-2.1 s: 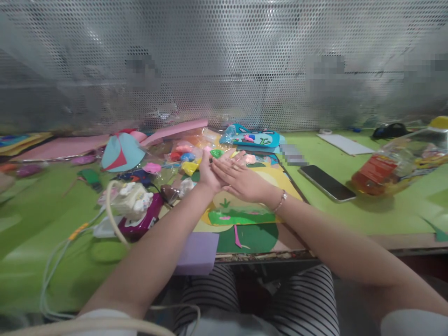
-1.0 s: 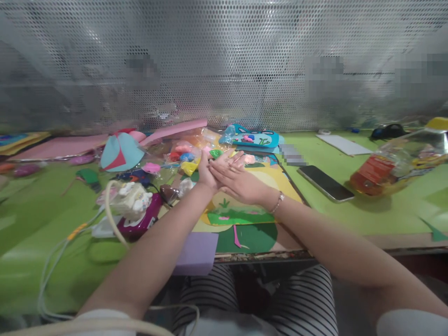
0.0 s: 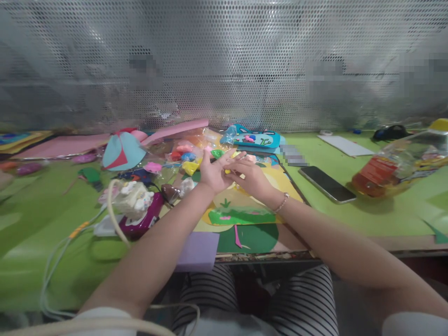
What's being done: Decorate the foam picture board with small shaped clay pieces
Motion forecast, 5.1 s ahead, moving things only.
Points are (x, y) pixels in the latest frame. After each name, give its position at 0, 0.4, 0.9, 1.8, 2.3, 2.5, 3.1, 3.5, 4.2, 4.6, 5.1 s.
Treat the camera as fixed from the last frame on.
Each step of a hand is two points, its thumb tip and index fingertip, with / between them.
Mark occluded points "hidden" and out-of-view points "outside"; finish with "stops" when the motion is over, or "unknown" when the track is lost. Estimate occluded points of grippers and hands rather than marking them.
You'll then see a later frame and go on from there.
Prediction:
small yellow clay piece: (227, 172) hidden hidden hidden hidden hidden (227, 199) stops
left hand: (207, 147)/(238, 148) (198, 148)/(219, 149) (199, 147)/(221, 150) (197, 146)/(216, 149) (233, 165)/(234, 171) (234, 168)/(234, 175) (229, 160)/(226, 171) (231, 161)/(228, 172) (223, 155)/(224, 165) (213, 156)/(212, 150) (215, 162)/(212, 149)
right hand: (228, 174)/(222, 172) (230, 187)/(224, 186) (226, 199)/(221, 202) (220, 206)/(213, 189) (218, 217)/(212, 199) (217, 218)/(212, 201) (235, 200)/(221, 193) (234, 207)/(220, 197) (233, 205)/(220, 197) (232, 205)/(219, 194) (230, 207)/(214, 199)

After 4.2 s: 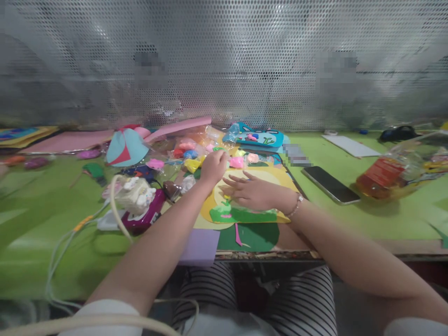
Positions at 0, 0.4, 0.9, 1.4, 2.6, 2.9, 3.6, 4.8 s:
yellow clay lump in clear wrap: (200, 161) hidden hidden hidden (231, 168) (234, 167) (231, 164) (226, 161)
left hand: (225, 153)/(226, 163) (216, 154)/(215, 148) (217, 160)/(214, 147) (209, 163)/(203, 152) (236, 166)/(233, 164) (239, 168)/(237, 167) (232, 168)/(231, 164) (226, 166)/(226, 163)
right hand: (234, 203)/(222, 195) (233, 203)/(221, 192) (231, 205)/(216, 197) (234, 191)/(222, 187) (241, 164)/(235, 166) (244, 168)/(240, 170) (250, 153)/(255, 169) (234, 176)/(231, 171)

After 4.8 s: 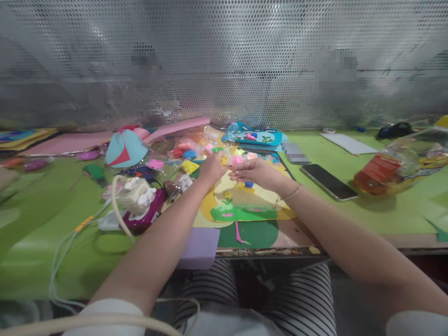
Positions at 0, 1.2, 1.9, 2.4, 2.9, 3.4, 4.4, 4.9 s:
right hand: (233, 175)/(230, 170) (232, 184)/(231, 181) (234, 188)/(229, 184) (239, 193)/(231, 193) (237, 189)/(230, 194) (238, 191)/(229, 194) (239, 190)/(235, 195) (242, 200)/(243, 206)

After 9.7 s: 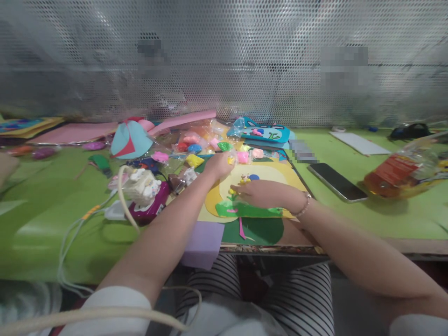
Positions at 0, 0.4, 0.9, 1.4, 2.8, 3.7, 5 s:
left hand: (231, 165)/(231, 160) (231, 165)/(231, 160) (232, 166)/(230, 160) (232, 165)/(231, 160) (244, 169)/(245, 163) unknown
right hand: (242, 195)/(233, 192) (246, 200)/(227, 191) (256, 201)/(231, 190) (254, 201)/(229, 193) (252, 159)/(246, 160) (249, 159)/(247, 164) (237, 177)/(235, 175)

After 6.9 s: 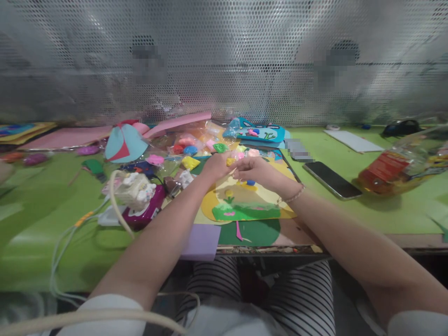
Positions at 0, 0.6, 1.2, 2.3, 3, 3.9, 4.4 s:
right hand: (234, 177)/(230, 172) (232, 180)/(230, 173) (232, 179)/(232, 176) (233, 183)/(226, 185) (233, 185)/(226, 188) (236, 185)/(232, 192) (237, 188)/(233, 192)

